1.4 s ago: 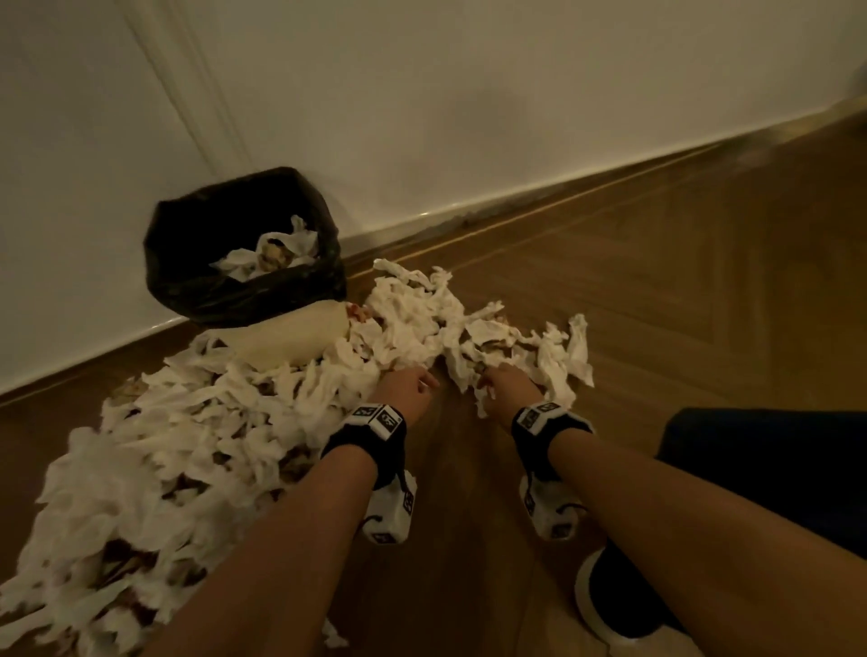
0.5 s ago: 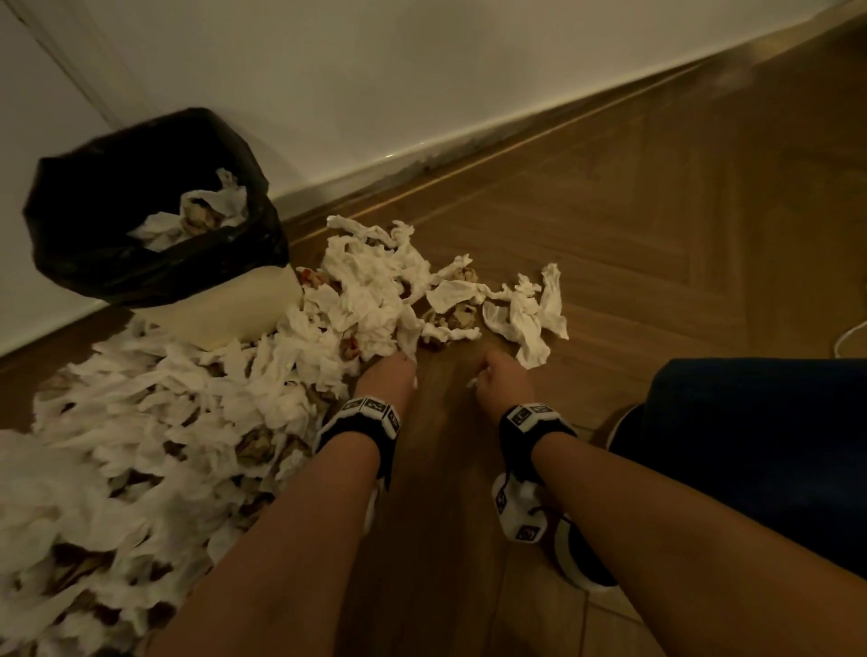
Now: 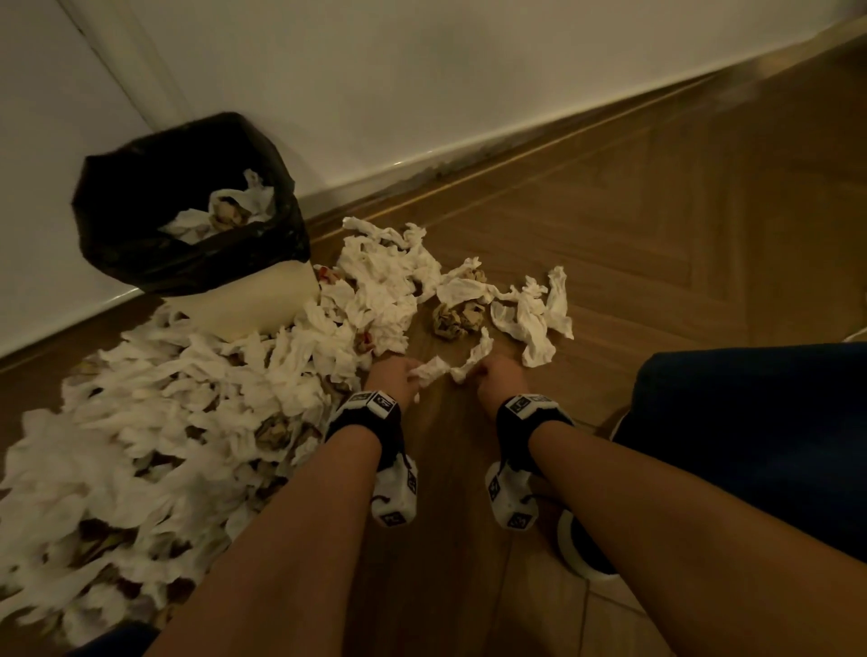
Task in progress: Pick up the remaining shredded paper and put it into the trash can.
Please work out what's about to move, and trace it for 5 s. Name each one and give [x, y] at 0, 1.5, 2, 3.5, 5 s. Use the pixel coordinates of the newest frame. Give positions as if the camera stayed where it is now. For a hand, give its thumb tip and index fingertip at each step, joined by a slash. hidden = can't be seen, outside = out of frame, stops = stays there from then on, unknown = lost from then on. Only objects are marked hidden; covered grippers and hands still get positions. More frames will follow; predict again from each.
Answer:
small white paper scrap: [428, 371] [184, 198] hidden hidden hidden
left hand: [417, 371]/[420, 364] [160, 183]/[152, 171] [125, 167]/[140, 184] [426, 358]/[422, 349] [291, 264]/[281, 277]
right hand: [483, 377]/[471, 374] [246, 180]/[260, 181] [274, 177]/[275, 163] [478, 326]/[464, 307] [355, 247]/[386, 289]

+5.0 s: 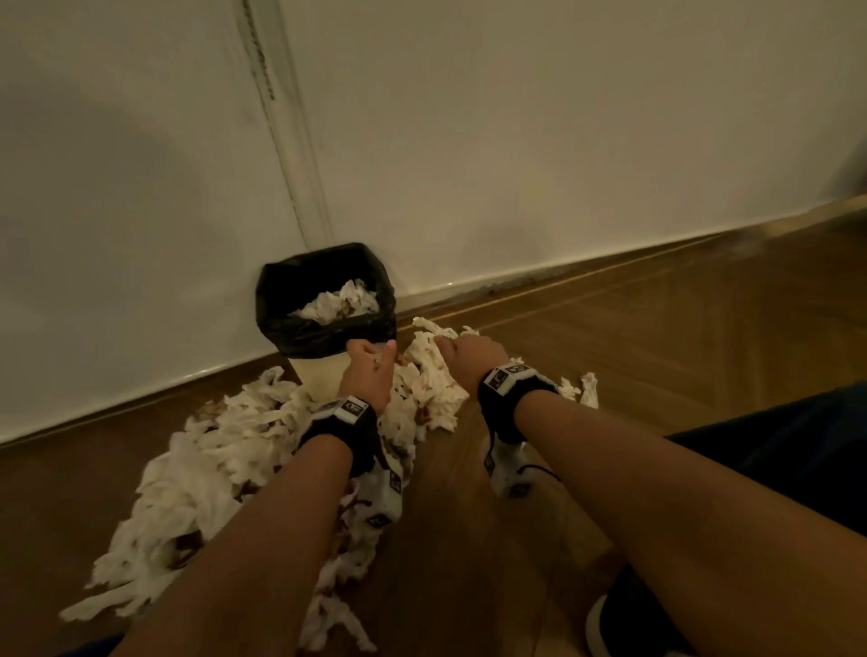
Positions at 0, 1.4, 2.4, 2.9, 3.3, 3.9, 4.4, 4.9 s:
small twisted white paper strip: [510, 445] [510, 445] [524, 449] [499, 462] [477, 421] [332, 257] [299, 291] hidden
crumpled white paper scrap: [565, 407] [565, 407] [565, 407] [564, 421] [522, 395] [399, 263] [372, 278] hidden
left hand: [392, 344]/[381, 353] [437, 348]/[449, 341] [514, 472]/[515, 464] [493, 460]/[505, 447] [467, 407]/[482, 416] [327, 263]/[327, 259] [297, 285]/[299, 298] [349, 291]/[354, 282]
right hand: [437, 337]/[455, 369] [525, 322]/[514, 315] [552, 447]/[555, 440] [562, 435]/[568, 418] [546, 400]/[542, 393] [407, 260]/[409, 257] [384, 282]/[380, 284] [417, 296]/[403, 293]

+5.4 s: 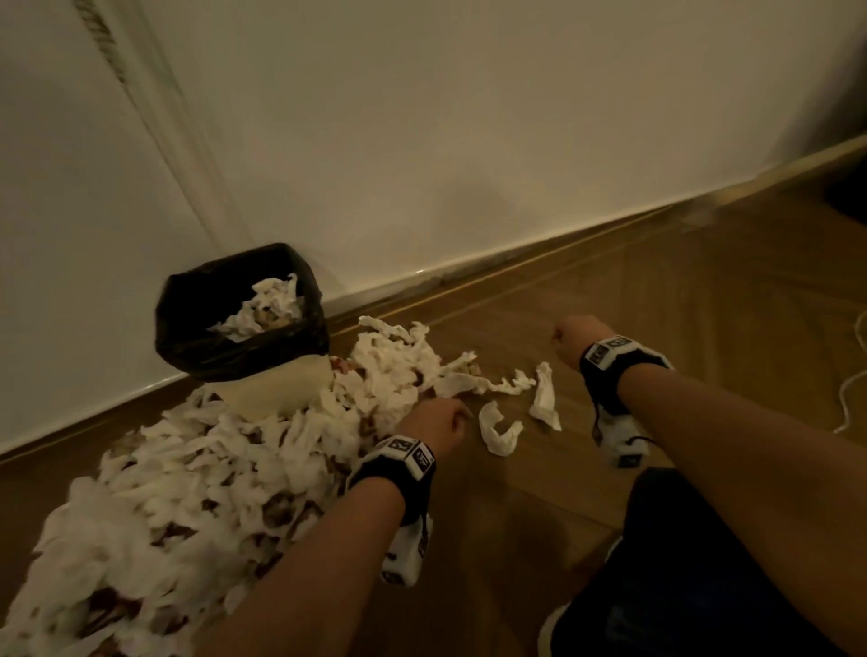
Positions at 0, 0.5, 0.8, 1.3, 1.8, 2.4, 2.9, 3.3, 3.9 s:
long white paper strip: [545, 397] [548, 386] [545, 362] [535, 417] [503, 411] [216, 273] [241, 289] hidden hidden
curved white paper scrap: [499, 431] [496, 417] [497, 445] [468, 447] [408, 402] [162, 248] [167, 295] hidden hidden
left hand: [462, 418]/[469, 412] [504, 453]/[522, 425] [491, 470]/[494, 463] [461, 453]/[468, 433] [405, 394]/[404, 388] [170, 285]/[173, 285] [205, 313]/[226, 299] [209, 327]/[234, 314] [224, 444]/[247, 431]
right hand: [560, 341]/[559, 349] [539, 400]/[542, 366] [527, 411]/[507, 372] [531, 420]/[538, 418] [488, 390]/[493, 384] [283, 258]/[271, 257] [286, 285]/[267, 280] [328, 275]/[312, 277] [366, 376]/[358, 370]

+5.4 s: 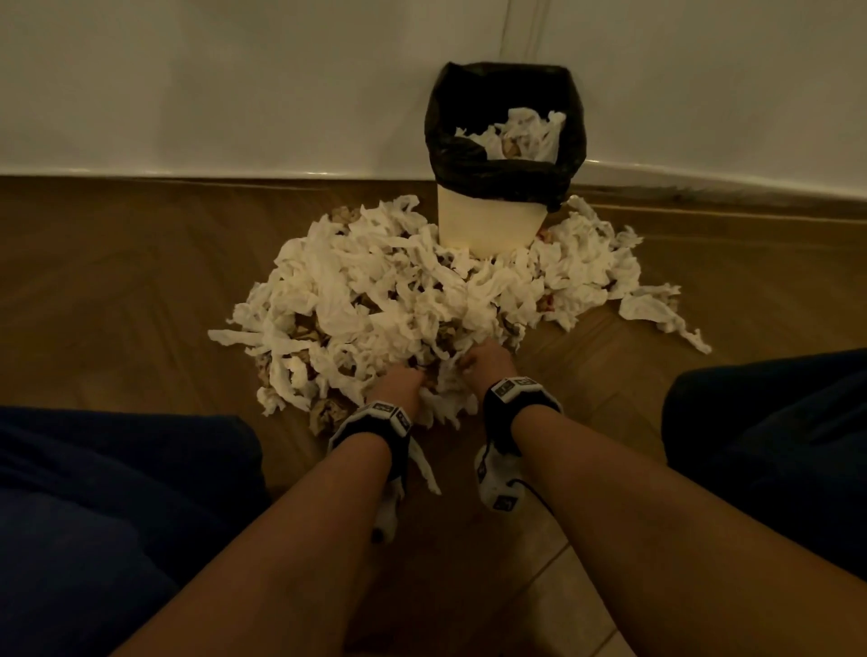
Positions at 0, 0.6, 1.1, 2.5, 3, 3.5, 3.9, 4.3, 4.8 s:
bunch of white paper shreds: [404, 355] [420, 371] [384, 346] [397, 360] [433, 326] [481, 28] [488, 92] [495, 103] hidden
small wad of white paper shreds: [470, 350] [466, 362] [465, 389] [473, 387] [521, 322] [620, 17] [564, 105] [538, 129] hidden
left hand: [416, 384]/[418, 385] [404, 365]/[406, 355] [390, 347]/[388, 342] [386, 367]/[393, 346] [435, 307]/[416, 300] [483, 16]/[479, 41] [473, 76]/[489, 64] [453, 57]/[467, 73] [432, 330]/[440, 328]
right hand: [466, 362]/[461, 362] [479, 372]/[469, 376] [451, 410]/[471, 413] [471, 400]/[473, 409] [522, 305]/[520, 311] [617, 6]/[600, 33] [580, 89]/[571, 111] [602, 131]/[600, 131] [504, 310]/[490, 303]

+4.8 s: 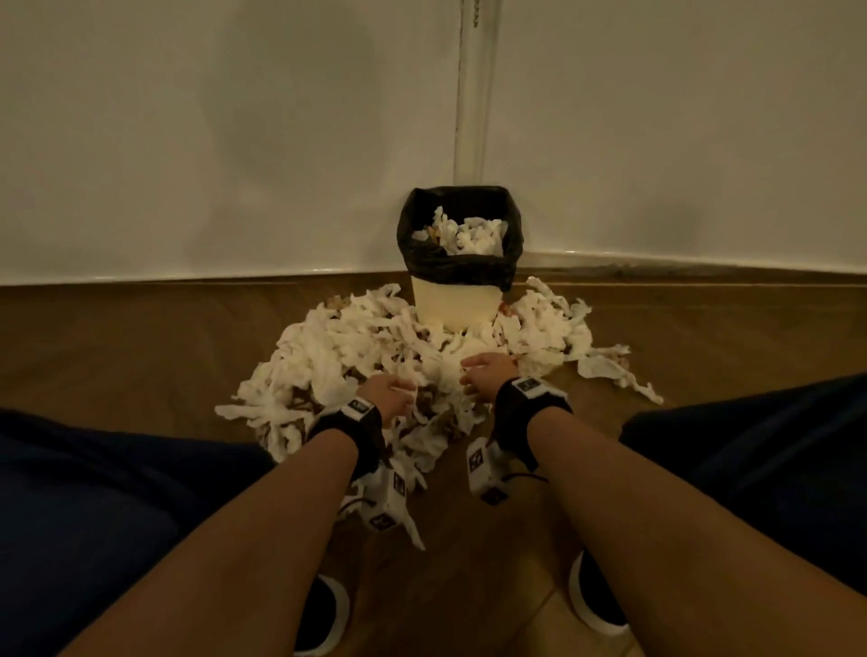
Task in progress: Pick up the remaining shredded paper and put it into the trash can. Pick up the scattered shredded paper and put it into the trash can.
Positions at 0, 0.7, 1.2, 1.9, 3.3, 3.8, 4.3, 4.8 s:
bunch of long white paper shreds: [404, 519] [380, 504] [364, 477] [347, 458] [418, 240] [427, 197] [438, 224] [438, 224]
small bunch of white paper shreds: hidden hidden hidden [421, 462] [516, 221] [505, 206] [482, 230] hidden
left hand: [409, 392]/[417, 391] [368, 513]/[375, 471] [355, 482]/[356, 458] [355, 457]/[348, 453] [420, 255]/[415, 257] [434, 202]/[424, 215] [420, 224]/[422, 220] [422, 380]/[429, 388]
right hand: [470, 373]/[458, 367] [401, 530]/[386, 463] [392, 535]/[385, 478] [429, 475]/[428, 472] [503, 259]/[512, 249] [501, 214]/[510, 223] [515, 250]/[510, 248] [483, 354]/[480, 361]

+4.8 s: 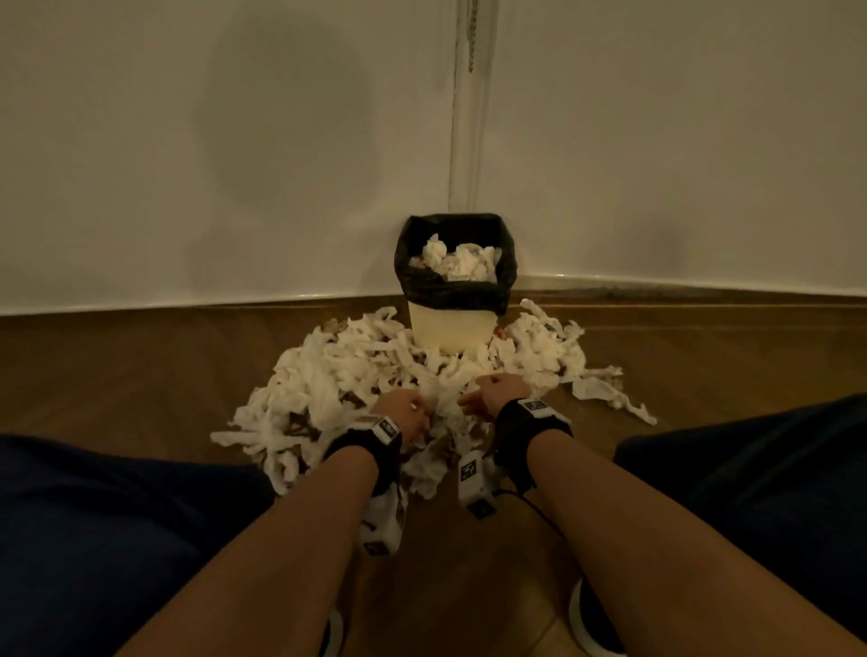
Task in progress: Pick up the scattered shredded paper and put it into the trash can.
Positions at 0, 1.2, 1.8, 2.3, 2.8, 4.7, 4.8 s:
crumpled white paper shreds: hidden [412, 467] [406, 467] [401, 488] [399, 463] hidden [407, 272]
small clump of paper shreds: hidden [456, 455] [441, 455] [442, 454] [481, 444] [537, 321] [542, 311]
left hand: [420, 405]/[427, 413] [397, 483]/[402, 465] [394, 461]/[390, 470] [410, 469]/[395, 483] [398, 459]/[410, 452] [411, 319]/[412, 322] [409, 288]/[410, 288]
right hand: [480, 378]/[477, 385] [465, 449]/[459, 449] [435, 496]/[424, 469] [450, 464]/[444, 455] [480, 438]/[485, 436] [549, 302]/[553, 313] [541, 288]/[539, 290]

